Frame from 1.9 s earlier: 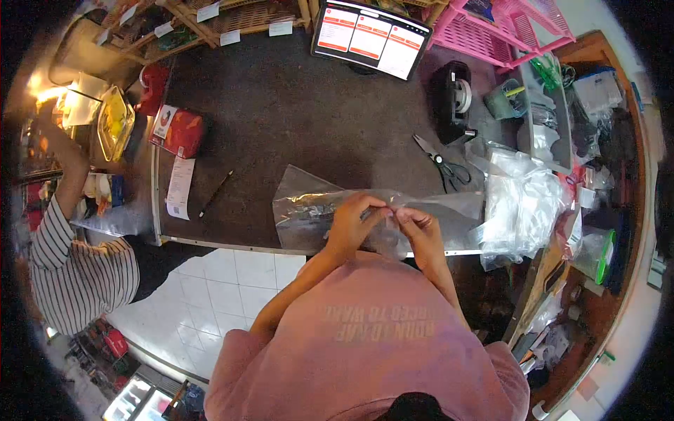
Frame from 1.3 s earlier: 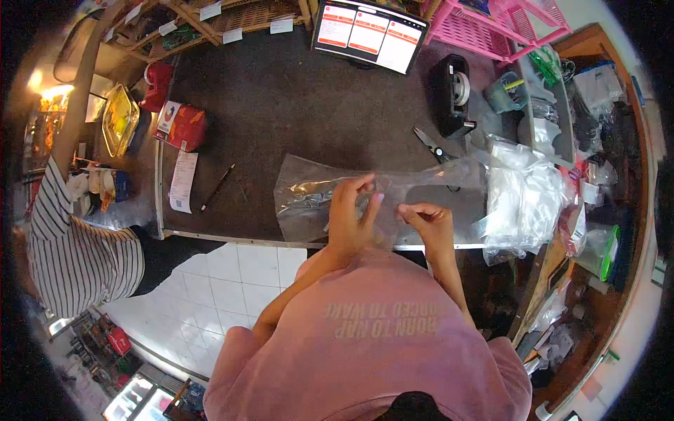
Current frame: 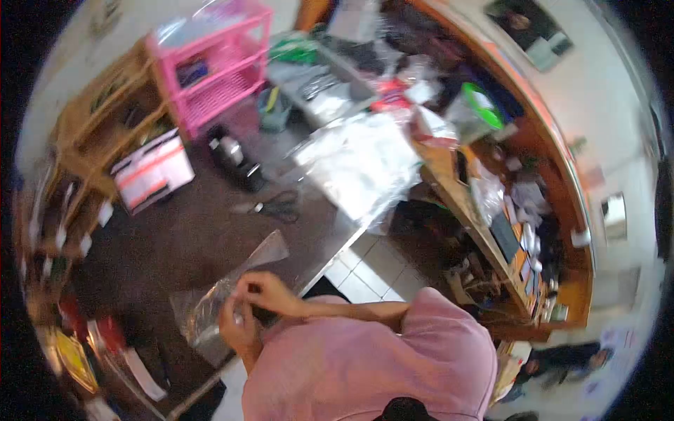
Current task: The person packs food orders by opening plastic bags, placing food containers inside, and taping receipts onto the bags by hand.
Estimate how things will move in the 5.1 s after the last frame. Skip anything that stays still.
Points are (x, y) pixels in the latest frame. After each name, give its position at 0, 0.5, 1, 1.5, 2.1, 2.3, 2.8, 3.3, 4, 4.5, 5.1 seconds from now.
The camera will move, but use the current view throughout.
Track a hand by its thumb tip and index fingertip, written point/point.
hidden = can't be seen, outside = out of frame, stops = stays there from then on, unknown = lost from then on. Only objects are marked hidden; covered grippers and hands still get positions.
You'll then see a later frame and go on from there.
clear plastic bag: (223, 300) (235, 291) (251, 277) (310, 235) (294, 231) (293, 220) (270, 223) (280, 207) (278, 203) (301, 223) (286, 222)
left hand: (247, 301)/(239, 298) (246, 293)/(245, 291) (245, 281)/(251, 281) (296, 245)/(294, 238) (280, 248)/(275, 242) (287, 240)/(281, 236) (220, 244)/(211, 252) (248, 224)/(247, 230) (252, 225)/(246, 205) (257, 271)/(258, 284) (255, 233)/(248, 226)
right hand: (240, 294)/(242, 293) (254, 302)/(255, 292) (262, 287)/(259, 278) (318, 262)/(321, 254) (307, 247)/(305, 244) (293, 242)/(288, 235) (308, 200)/(311, 193) (303, 184)/(302, 173) (306, 182)/(294, 169) (351, 192)/(367, 177) (312, 195)/(302, 185)

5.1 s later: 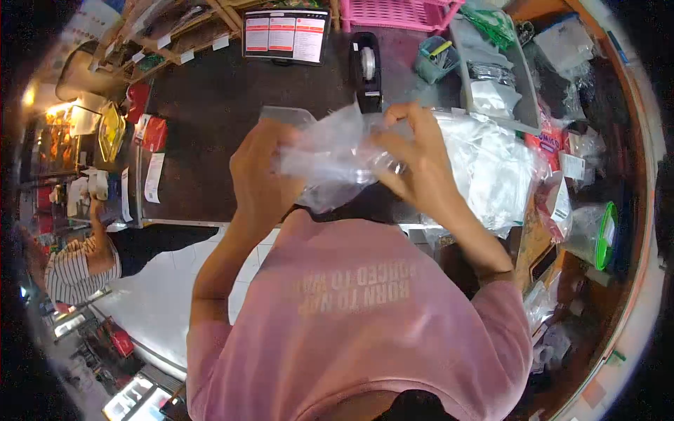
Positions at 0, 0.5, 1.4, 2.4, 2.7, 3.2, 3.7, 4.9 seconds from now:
clear plastic bag: (332, 158) (335, 158) (322, 202) (380, 157) (379, 158) (366, 124) (285, 152) (177, 172)
red food box: (151, 133) (151, 133) (151, 133) (151, 133) (151, 133) (151, 133) (151, 133) (131, 143)
left hand: (295, 144)/(289, 132) (316, 152)/(302, 130) (300, 230)/(321, 189) (342, 150)/(340, 126) (348, 153)/(341, 140) (347, 131)/(340, 121) (213, 166)/(211, 162) (150, 184)/(157, 185)
right hand: (383, 155)/(378, 137) (369, 148)/(363, 110) (388, 217)/(381, 207) (421, 150)/(413, 120) (478, 150)/(475, 128) (524, 132)/(517, 127) (317, 150)/(317, 127) (140, 171)/(122, 132)

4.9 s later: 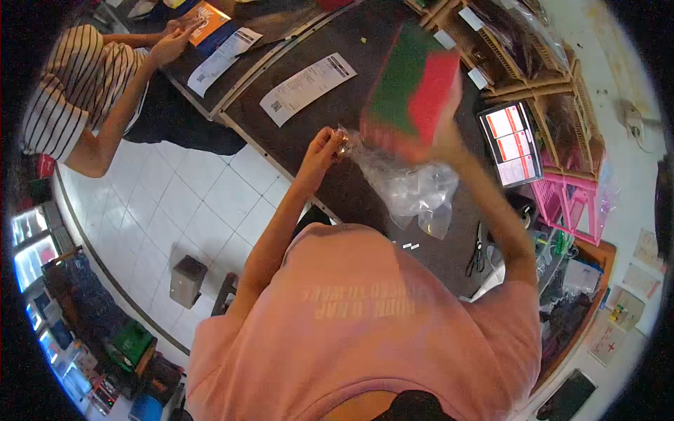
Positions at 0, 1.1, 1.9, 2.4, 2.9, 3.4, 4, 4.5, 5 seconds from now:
clear plastic bag: (409, 187) (485, 228) (487, 217) (489, 231) (482, 228) (509, 283) (487, 256) (456, 230) (459, 264)
red food box: (411, 93) (453, 238) (452, 208) (452, 208) (452, 208) (474, 258) (448, 244) (443, 226) (459, 232)
left hand: (337, 133)/(341, 142) (511, 195)/(503, 196) (465, 198)/(458, 190) (468, 203)/(462, 202) (462, 200)/(459, 196) (519, 262)/(532, 243) (488, 241)/(496, 231) (454, 261)/(474, 228) (447, 269)/(453, 257)
right hand: (396, 148)/(425, 68) (452, 231)/(458, 204) (501, 149)/(509, 137) (506, 147)/(511, 136) (480, 195)/(480, 187) (520, 273)/(525, 264) (477, 285)/(509, 243) (449, 224)/(459, 215) (468, 281)/(480, 266)

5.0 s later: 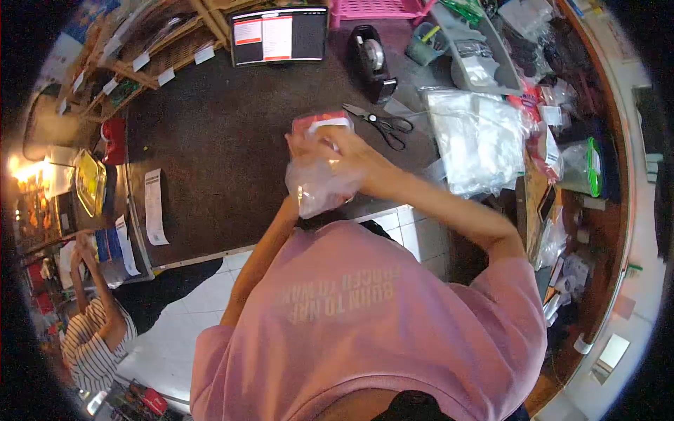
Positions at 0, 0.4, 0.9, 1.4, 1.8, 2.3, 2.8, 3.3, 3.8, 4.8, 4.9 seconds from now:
clear plastic bag: (319, 174) (343, 131) (332, 132) (329, 131) (345, 145) (335, 167) (331, 163) (317, 153) stops
red food box: (319, 142) (329, 151) (339, 159) (335, 154) (328, 150) (321, 164) (322, 164) (317, 172) (314, 174) (325, 172) (325, 173)
thin cable tie: hidden hidden hidden hidden (329, 76) (329, 142) (325, 143) (316, 147) (315, 148) (324, 151) (324, 152)
left hand: (337, 183)/(332, 167) (343, 145)/(337, 139) (328, 144)/(327, 142) (326, 146)/(323, 151) (330, 150)/(331, 137) (321, 160)/(327, 146) (321, 154)/(322, 145) (310, 144)/(307, 143) (305, 162)/(304, 156) (323, 161)/(318, 157) (324, 161)/(319, 157)
right hand: (323, 183)/(308, 161) (370, 106)/(360, 113) (429, 23)/(432, 29) (444, 19)/(447, 19) (360, 67)/(355, 68) (334, 144)/(333, 142) (336, 142)/(333, 137) (330, 159)/(323, 149) (327, 157)/(320, 149) (333, 149)/(328, 144) (333, 149)/(328, 145)

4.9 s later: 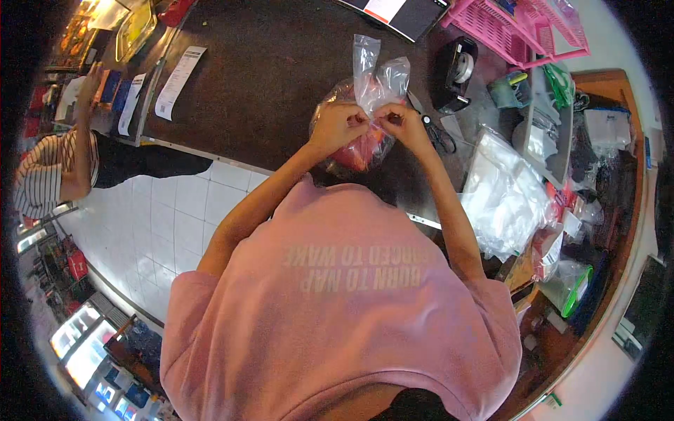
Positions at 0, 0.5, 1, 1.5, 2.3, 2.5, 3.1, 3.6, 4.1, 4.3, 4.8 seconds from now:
clear plastic bag: (363, 116) (361, 113) (360, 114) (339, 91) (335, 85) stops
red food box: (359, 139) (355, 137) (340, 132) (320, 111) (346, 104) stops
white paper receipt: (179, 82) (179, 82) (179, 82) (182, 73) (417, 109) (441, 133) (421, 155) (296, 121) (312, 116) stops
strip of clear tape: hidden hidden hidden hidden hidden hidden hidden hidden (461, 88) (457, 137) (423, 150)
left hand: (366, 127)/(363, 121) (374, 124)/(370, 118) (373, 127)/(377, 118) (190, 57)/(185, 49) (419, 106)/(409, 102) (450, 138)/(449, 133) (430, 163)/(420, 168) (259, 112)/(248, 111) (438, 87)/(442, 114) (460, 96)/(455, 110) (441, 117)/(430, 114)
right hand: (380, 122)/(378, 116) (380, 122)/(382, 119) (386, 132)/(388, 134) (353, 126)/(366, 118) (482, 93)/(472, 104) (474, 154)/(462, 167) (449, 115)/(449, 117) (376, 112)/(390, 108) (469, 81)/(464, 93) (457, 162)/(448, 179) (419, 176)/(411, 188)

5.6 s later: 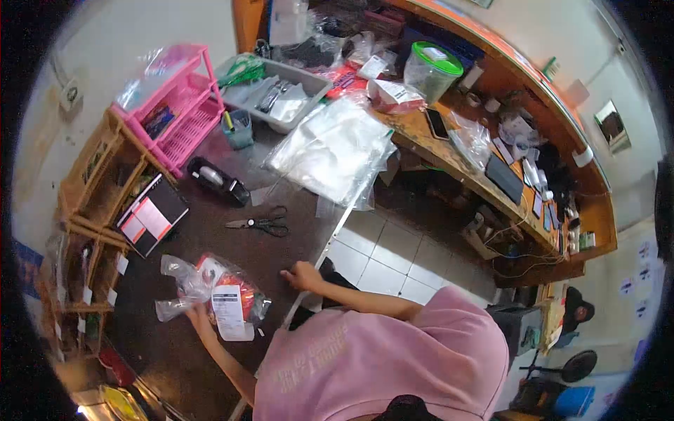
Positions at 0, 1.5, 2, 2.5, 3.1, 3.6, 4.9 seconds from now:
clear plastic bag: (211, 290) (464, 14) hidden hidden hidden hidden hidden
red food box: (232, 286) (458, 10) hidden hidden hidden hidden hidden
clear plastic bag: hidden (351, 128) (351, 125) (351, 123) (306, 166) (287, 224) (298, 146)
left hand: (197, 298)/(186, 292) (365, 147)/(354, 132) unknown
right hand: (279, 275)/(295, 282) (468, 5)/(469, 9) unknown

